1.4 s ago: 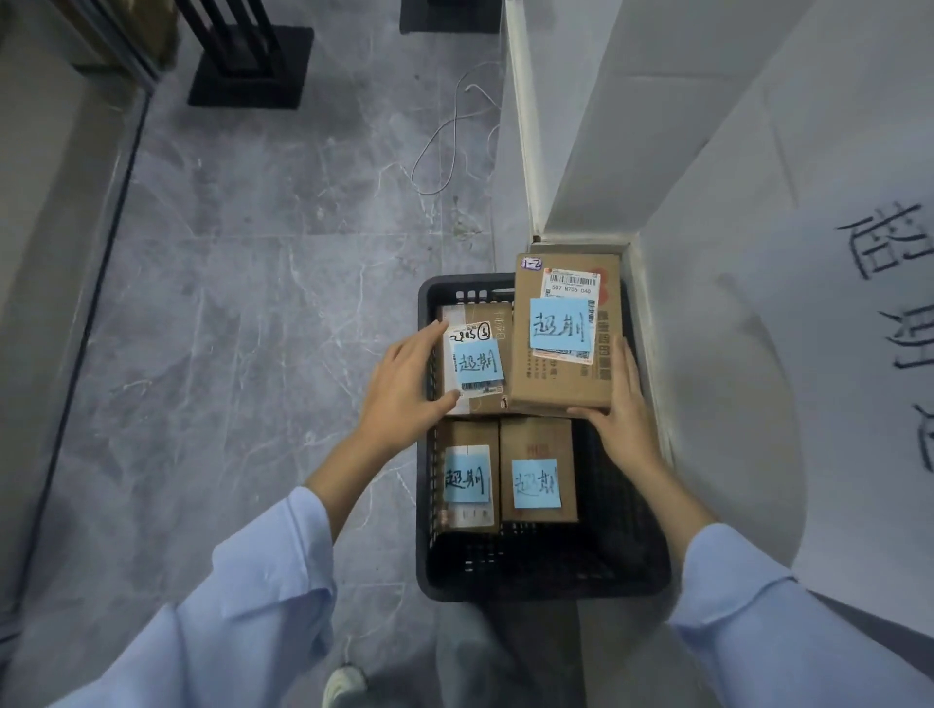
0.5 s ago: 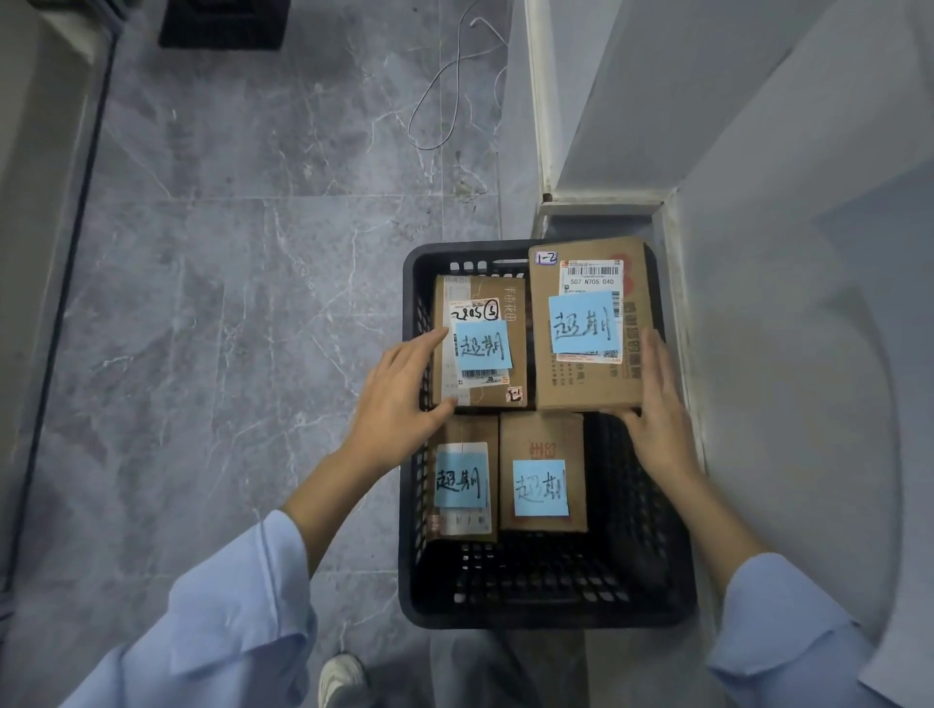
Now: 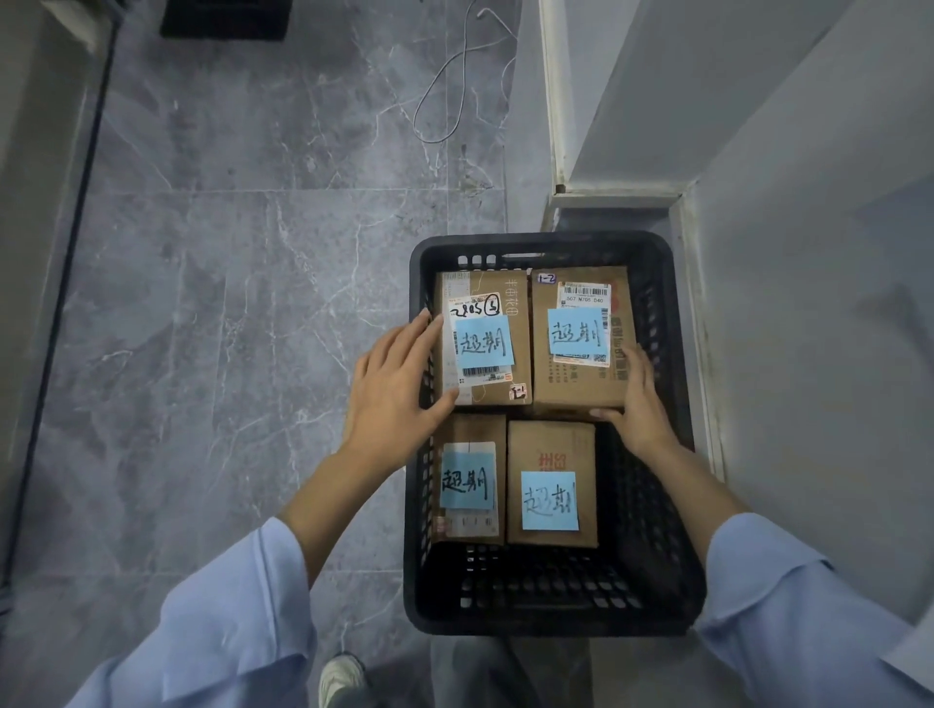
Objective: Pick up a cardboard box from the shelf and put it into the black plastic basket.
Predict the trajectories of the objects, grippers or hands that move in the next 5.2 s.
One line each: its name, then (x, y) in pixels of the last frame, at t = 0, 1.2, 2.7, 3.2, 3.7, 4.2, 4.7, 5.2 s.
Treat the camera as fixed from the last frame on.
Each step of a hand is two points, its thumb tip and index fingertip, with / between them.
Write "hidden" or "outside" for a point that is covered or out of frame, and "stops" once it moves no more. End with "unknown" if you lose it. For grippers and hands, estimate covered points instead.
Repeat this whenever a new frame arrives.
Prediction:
right hand: (593, 415)/(621, 345) outside unknown

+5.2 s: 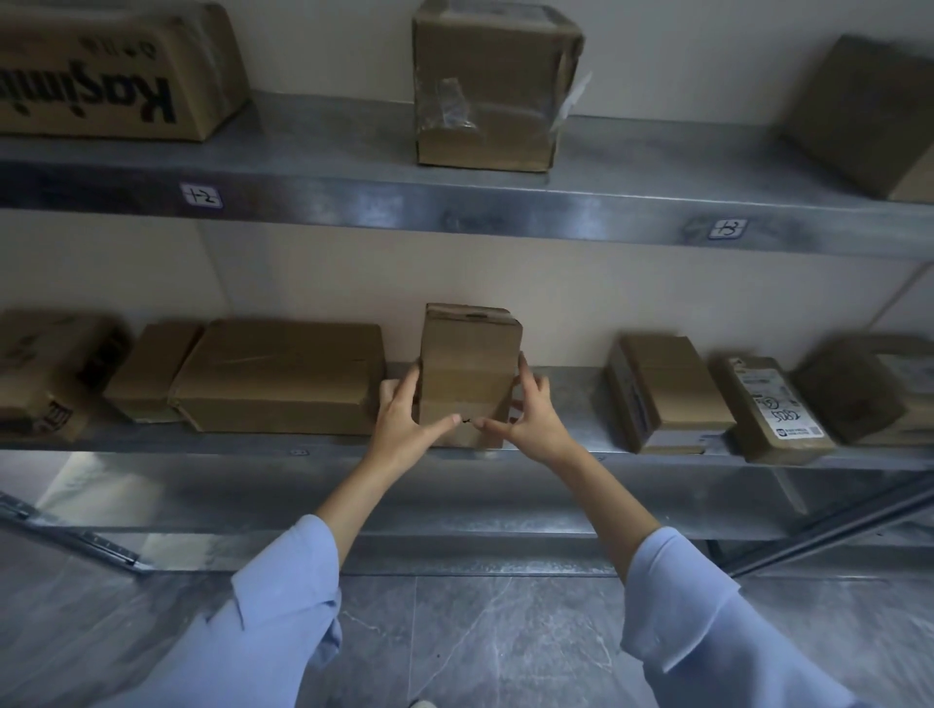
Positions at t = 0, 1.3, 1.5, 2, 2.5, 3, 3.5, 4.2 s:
cardboard box with torn white shipping label: (468, 371) (472, 375) (475, 376) (474, 381) (467, 393) stops
long cardboard box with blue note and 786 label: (280, 377) (280, 377) (280, 377) (280, 377) (280, 377) (280, 377) (284, 377) (308, 376)
left hand: (462, 417)/(420, 364) (468, 439)/(430, 372) (473, 432)/(435, 366) (468, 432)/(435, 373) (442, 383)/(408, 342) (318, 382)/(273, 336) (215, 390)/(185, 339) (232, 398)/(208, 343)
right hand: (472, 424)/(515, 354) (481, 441)/(509, 369) (485, 434)/(513, 369) (484, 433)/(511, 375) (495, 362)/(509, 329) (407, 364)/(418, 319) (317, 383)/(355, 322) (333, 406)/(385, 345)

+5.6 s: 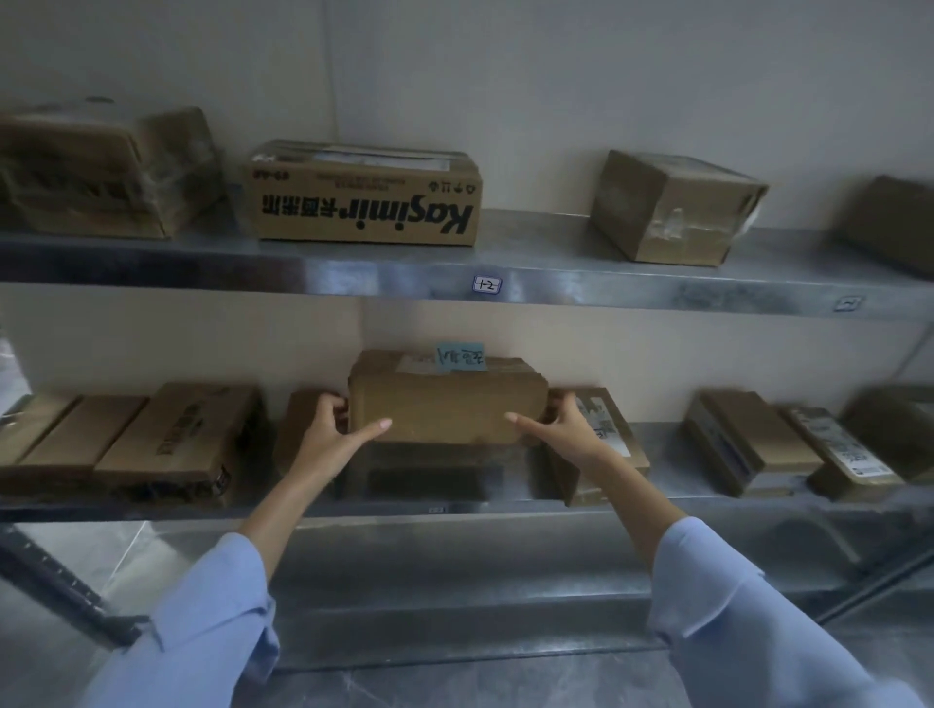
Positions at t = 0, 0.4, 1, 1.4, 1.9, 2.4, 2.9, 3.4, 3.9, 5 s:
long cardboard box with blue note and 786 label: (447, 397) (447, 392) (498, 392) (532, 403) (614, 431) (801, 478) outside outside hidden hidden
left hand: (391, 419)/(353, 405) (398, 431)/(359, 387) (398, 427)/(386, 378) (424, 426)/(440, 353) (521, 457)/(545, 387) (695, 520)/(720, 427) outside outside outside outside
right hand: (509, 419)/(545, 394) (500, 427)/(539, 372) (560, 422)/(589, 371) (612, 448)/(631, 389) (715, 454)/(737, 420) (890, 524)/outside outside outside unknown

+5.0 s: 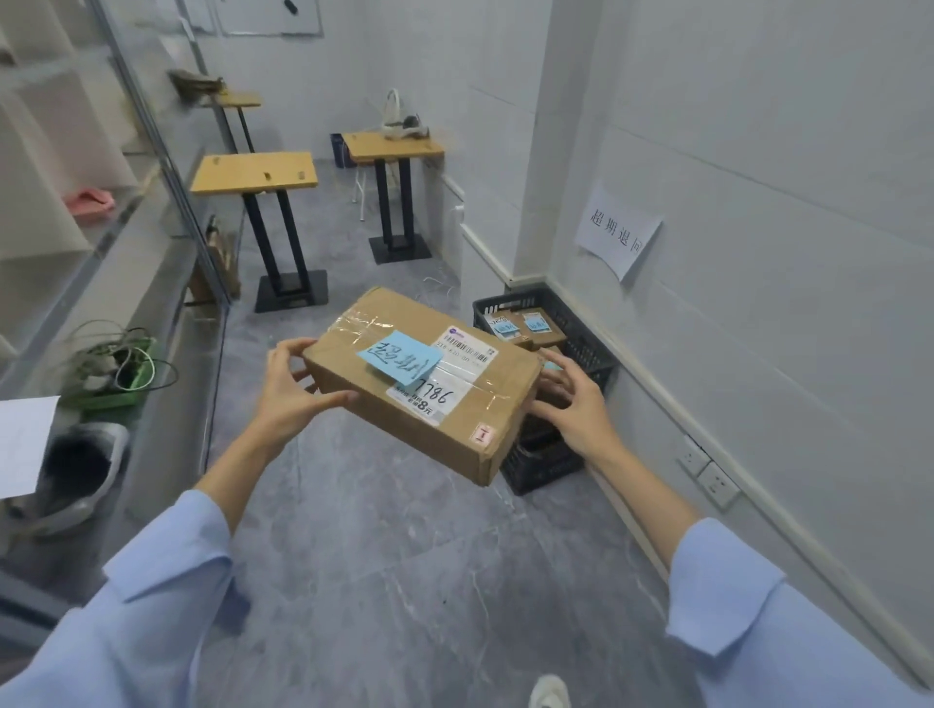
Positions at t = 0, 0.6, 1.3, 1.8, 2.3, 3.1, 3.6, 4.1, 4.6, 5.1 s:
long cardboard box with blue note and 786 label: (423, 380) (527, 263) (565, 234) (539, 250) (530, 285) (522, 294) (530, 271) hidden hidden hidden
left hand: (359, 395)/(320, 342) (472, 302)/(439, 272) (523, 268)/(502, 247) (498, 265)/(483, 249) (484, 281)/(469, 273) (482, 287)/(465, 276) (471, 253)/(449, 245) (413, 212)/(381, 195) (410, 302)/(355, 291) unknown
right hand: (520, 403)/(535, 354) (592, 268)/(582, 265) (582, 274)/(601, 247) (560, 274)/(573, 252) (551, 299)/(559, 280) (539, 310)/(542, 287) (496, 257)/(495, 248) (416, 205)/(394, 188) (371, 278)/(304, 251) outside

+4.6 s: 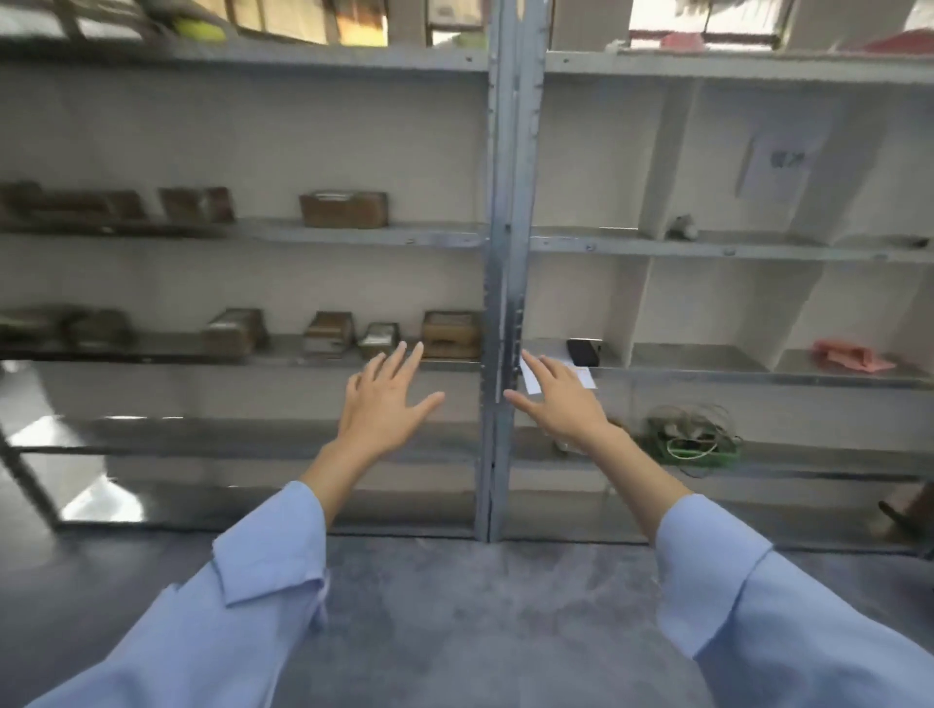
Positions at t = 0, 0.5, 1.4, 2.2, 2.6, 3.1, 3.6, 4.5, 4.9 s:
left hand: (440, 386)/(419, 338) (95, 360)/(56, 316) outside (16, 301)/(3, 281) (48, 317)/(45, 299) (75, 331)/(74, 312) (76, 327)/(74, 312) (70, 323)/(66, 314) (75, 330)/(77, 314)
right hand: (507, 390)/(525, 349) (186, 343)/(210, 305) (24, 292)/(42, 270) (45, 294)/(67, 275) (66, 316)/(91, 298) (79, 337)/(107, 317) (68, 330)/(101, 314) stops

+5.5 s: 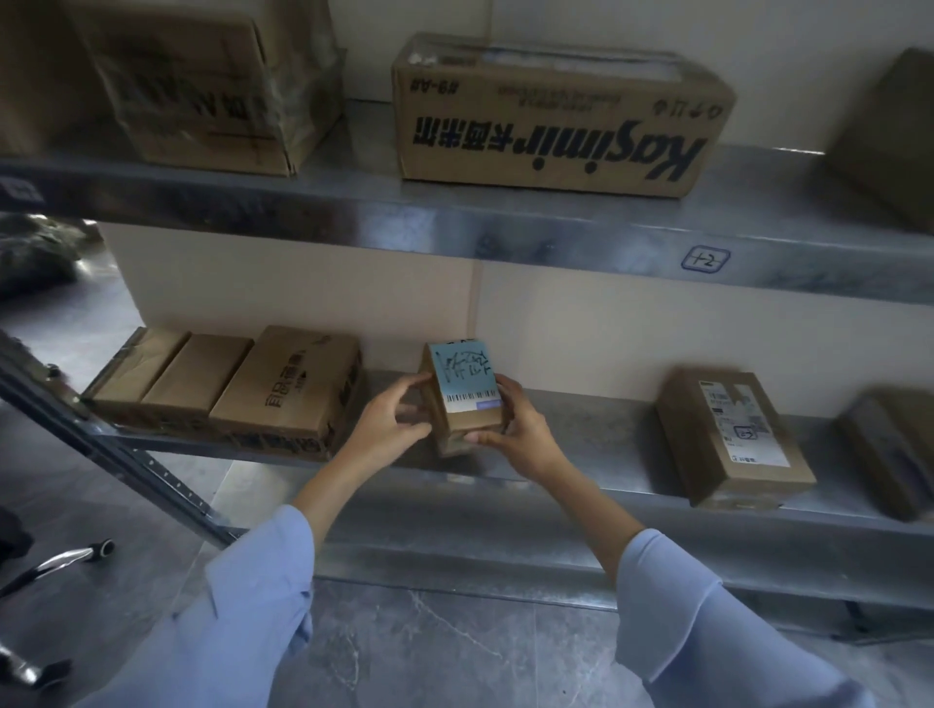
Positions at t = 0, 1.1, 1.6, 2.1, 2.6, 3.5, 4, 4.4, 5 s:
small narrow cardboard box with blue note and barcode: (464, 391) (768, 441) outside hidden hidden hidden hidden hidden hidden
left hand: (429, 424)/(432, 374) (700, 450)/(706, 406) outside unknown
right hand: (464, 442)/(488, 380) (863, 501)/(864, 471) outside unknown

